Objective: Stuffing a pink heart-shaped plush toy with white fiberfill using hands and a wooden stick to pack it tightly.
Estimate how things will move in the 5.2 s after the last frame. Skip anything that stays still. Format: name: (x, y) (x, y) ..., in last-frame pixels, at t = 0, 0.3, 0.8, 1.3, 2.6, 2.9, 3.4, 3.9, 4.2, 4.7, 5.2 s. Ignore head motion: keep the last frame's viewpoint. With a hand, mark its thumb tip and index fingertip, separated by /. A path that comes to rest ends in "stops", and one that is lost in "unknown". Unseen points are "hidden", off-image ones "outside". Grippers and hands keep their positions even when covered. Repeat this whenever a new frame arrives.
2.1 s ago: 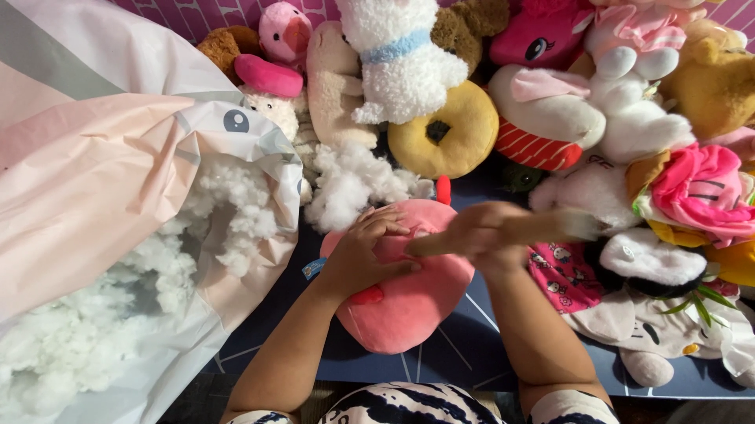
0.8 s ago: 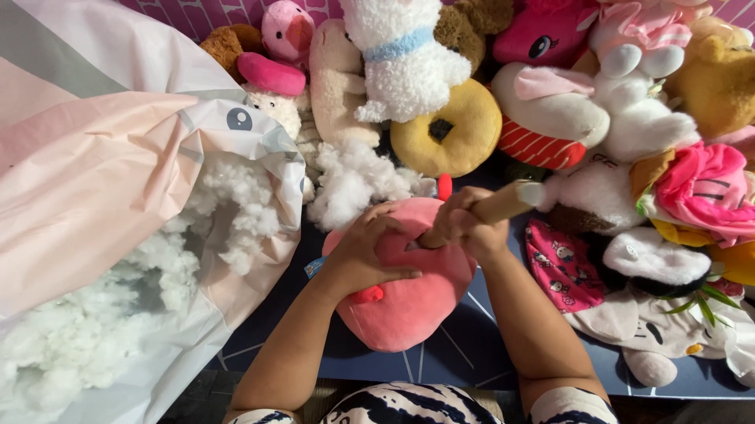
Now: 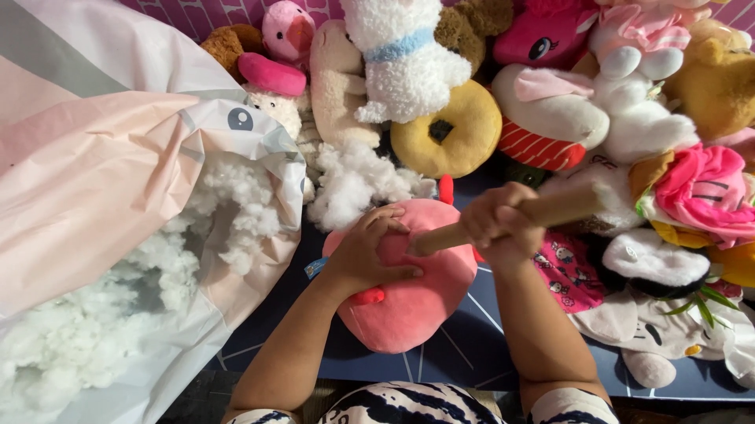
wooden stick: (507, 221) (454, 223) (450, 213) (484, 174) (486, 215) stops
white fiberfill clump: hidden hidden hidden hidden (396, 191) (402, 193) (389, 217) (406, 213) (493, 175) (412, 242) (415, 230)
left hand: (419, 277)/(406, 234) (417, 273)/(404, 233) (419, 268)/(404, 234) (417, 266)/(405, 236) (399, 212)/(399, 161) (395, 213)/(408, 159) (382, 226)/(389, 215) (375, 221)/(387, 219) (341, 205)/(355, 193) (411, 281)/(423, 207) (418, 275)/(424, 202)
right hand: (497, 214)/(504, 227) (425, 235)/(433, 230) (425, 221)/(435, 221) (483, 192)/(485, 161) (406, 211)/(404, 163) (410, 213)/(405, 178) (391, 228)/(396, 212) (426, 222)/(428, 213) (494, 190)/(506, 183) (418, 247)/(407, 239) (424, 260)/(412, 254)

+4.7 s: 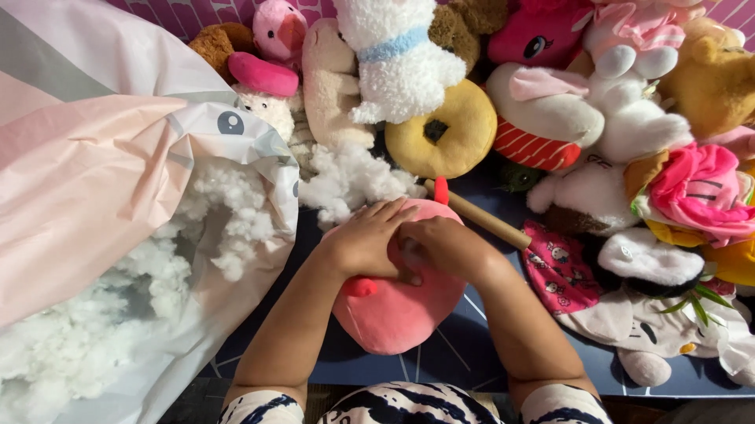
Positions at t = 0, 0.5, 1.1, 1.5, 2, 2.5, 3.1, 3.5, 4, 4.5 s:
left hand: (409, 284)/(420, 210) (416, 279)/(421, 204) (424, 283)/(420, 203) (422, 286)/(418, 206) (425, 286)/(418, 206) (428, 283)/(417, 205) (424, 282)/(414, 204) (420, 282)/(407, 210) (414, 279)/(407, 211) (418, 275)/(412, 216)
right hand: (415, 250)/(404, 242) (422, 262)/(409, 256) (418, 245)/(414, 228) (411, 255)/(408, 252) (423, 242)/(426, 225) (441, 235)/(427, 209) (417, 253)/(407, 214) (407, 244)/(402, 209) (411, 239)/(404, 207) (415, 233)/(401, 205)

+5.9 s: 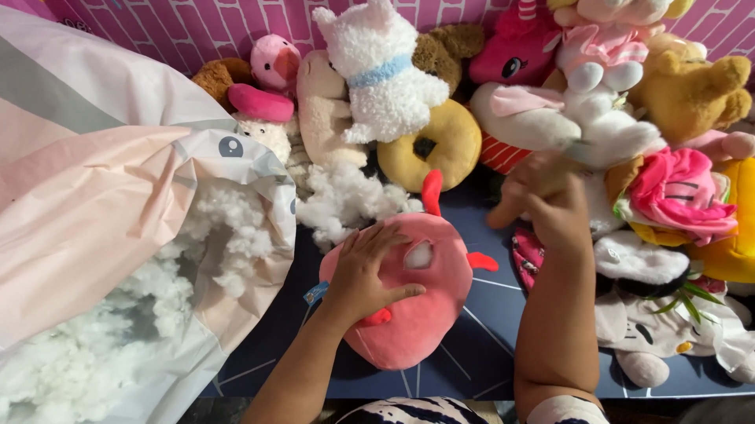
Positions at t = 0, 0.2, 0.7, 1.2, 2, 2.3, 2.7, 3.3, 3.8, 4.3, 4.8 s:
wooden stick: (533, 188) (556, 232) (443, 221) (452, 228) (426, 223) (459, 206) (442, 214) (442, 221) (484, 179) (453, 217) (474, 237)
left hand: (426, 294)/(410, 236) (425, 293)/(410, 241) (423, 287)/(408, 249) (424, 287)/(409, 249) (421, 276)/(407, 255) (416, 273)/(405, 257) (411, 268)/(403, 263) (411, 266)/(403, 261) (408, 267)/(405, 261) (342, 235)/(336, 211) (348, 231)/(329, 210)
right hand: (495, 204)/(501, 183) (570, 228)/(557, 238) (414, 230)/(432, 243) (443, 230)/(458, 245) (413, 238)/(418, 230) (448, 214)/(452, 218) (424, 224)/(436, 237) (426, 236)/(435, 241) (464, 193)/(483, 166) (445, 218)/(454, 213) (455, 220)/(455, 200)

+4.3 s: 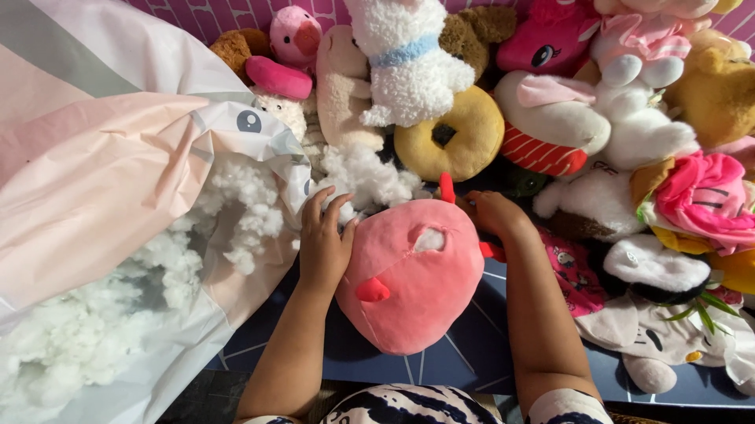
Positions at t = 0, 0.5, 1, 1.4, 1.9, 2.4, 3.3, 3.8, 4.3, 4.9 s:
wooden stick: (468, 208) (491, 230) stops
white fiberfill clump: (343, 211) (348, 211) (369, 209) (393, 228) (393, 232) (406, 206) (427, 251) (414, 245) (420, 239) (421, 241)
left hand: (354, 219)/(349, 194) (359, 215)/(341, 193) (357, 222)/(358, 210) (388, 242)/(380, 214) (391, 239)/(381, 220) (368, 222)/(365, 220) (413, 275)/(407, 220) (417, 275)/(408, 219) (414, 280)/(404, 216) (413, 282)/(404, 217)
right hand: (458, 209)/(467, 204) (469, 211)/(470, 191) (427, 224)/(427, 186) (392, 236)/(385, 210) (406, 239)/(393, 221) (441, 206)/(432, 191) (444, 271)/(414, 234) (416, 251)/(411, 223) (449, 229)/(442, 215) (431, 238)/(418, 225)

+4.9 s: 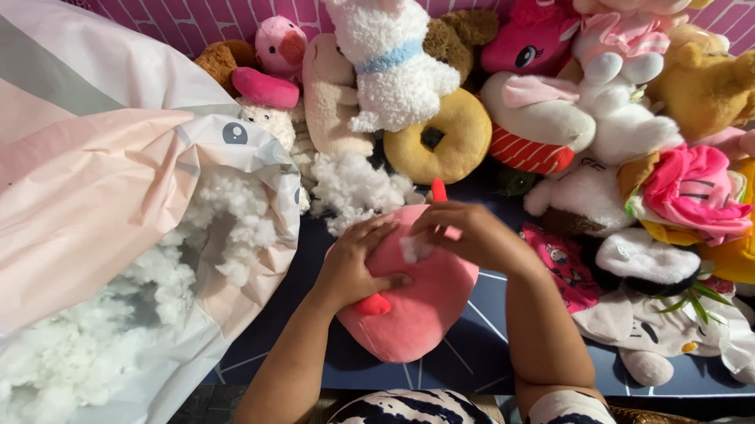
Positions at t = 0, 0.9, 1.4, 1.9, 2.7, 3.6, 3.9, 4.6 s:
small white fiberfill tuft: hidden hidden (351, 219) (355, 223) (445, 225) (419, 238) stops
left hand: (409, 288)/(397, 224) (411, 288)/(401, 225) (385, 242)/(381, 221) (365, 225)/(360, 216) (414, 269)/(434, 215) (390, 283)/(392, 237) (395, 287)/(395, 242) (395, 287)/(402, 243)
right hand: (425, 244)/(411, 232) (436, 243)/(432, 225) (447, 241)/(441, 223) (478, 211)/(482, 200) (430, 237)/(430, 218) (414, 238)/(417, 218) (425, 243)/(424, 224) (440, 231)/(431, 217)

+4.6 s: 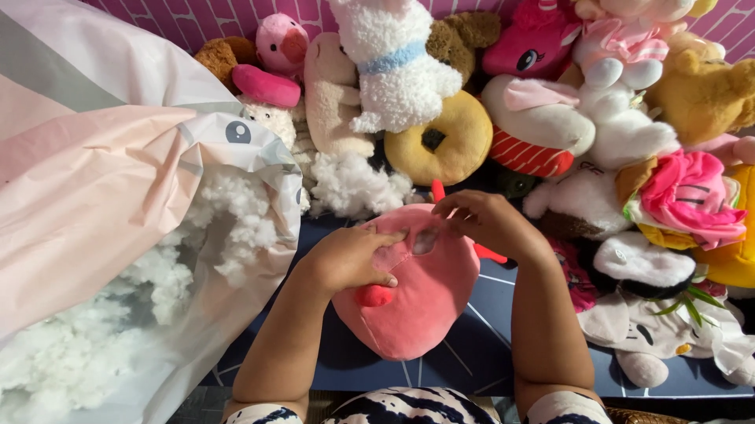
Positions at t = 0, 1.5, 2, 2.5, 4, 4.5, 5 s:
pink heart-shaped plush toy: (406, 283) (408, 285) (403, 287) (401, 295) (403, 291) (401, 300) (407, 296)
large white fiberfill clump: hidden (380, 192) (380, 192) (380, 192) (380, 192) (364, 196) (393, 157)
left hand: (397, 285)/(404, 242) (436, 297)/(396, 226) (407, 276)/(404, 277) (432, 299)/(393, 246) (399, 278)/(382, 245) (401, 310)/(375, 260) (402, 231)/(369, 153)
right hand: (442, 230)/(433, 216) (422, 274)/(409, 230) (408, 264)/(423, 259) (421, 295)/(401, 240) (415, 239)/(411, 222) (370, 212)/(361, 189) (425, 185)/(413, 167)

